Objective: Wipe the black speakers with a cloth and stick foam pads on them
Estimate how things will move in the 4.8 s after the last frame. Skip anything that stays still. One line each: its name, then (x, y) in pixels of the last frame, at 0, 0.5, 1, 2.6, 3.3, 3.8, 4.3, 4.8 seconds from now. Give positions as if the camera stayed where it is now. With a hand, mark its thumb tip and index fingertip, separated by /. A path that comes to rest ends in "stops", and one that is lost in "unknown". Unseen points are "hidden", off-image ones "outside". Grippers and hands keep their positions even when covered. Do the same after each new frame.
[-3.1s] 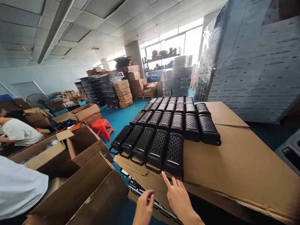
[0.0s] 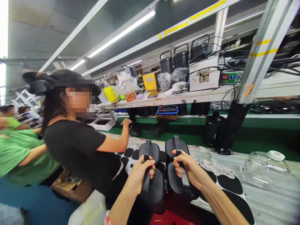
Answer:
pair of black speakers: (151, 174) (148, 145) (149, 143) (147, 147) stops
pair of black speakers: (180, 169) (169, 149) (166, 150) (167, 149) (172, 155) (167, 151) (158, 148) (157, 146)
left hand: (155, 159)/(151, 158) (148, 136)/(148, 139) (149, 137)/(145, 135) (165, 136)/(166, 142) (119, 149)/(121, 153) (107, 126)/(111, 127) (134, 139)/(134, 138) (149, 133)/(150, 135)
right hand: (174, 157)/(173, 153) (164, 146)/(159, 144) (165, 147)/(164, 142) (165, 145)/(164, 141) (183, 143)/(188, 147) (178, 142)/(179, 144) (164, 141)/(165, 144) (159, 142)/(160, 142)

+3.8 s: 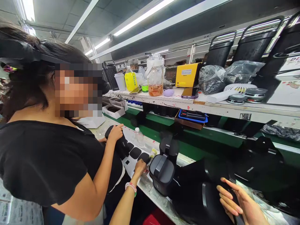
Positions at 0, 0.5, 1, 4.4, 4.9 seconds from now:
pair of black speakers: (206, 194) (194, 188) (192, 185) hidden hidden
left hand: (120, 120)/(124, 122) (148, 144)/(147, 143) (171, 145)/(172, 147) unknown
right hand: (222, 179)/(222, 182) (201, 172)/(197, 172) (191, 169)/(188, 167) unknown

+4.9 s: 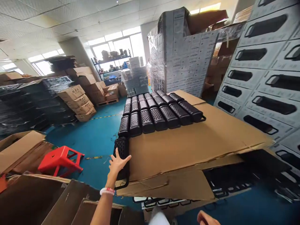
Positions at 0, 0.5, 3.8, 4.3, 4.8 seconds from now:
black speaker: (122, 159) (166, 148) hidden hidden hidden
left hand: (126, 156)/(115, 149) (171, 161)/(161, 146) unknown

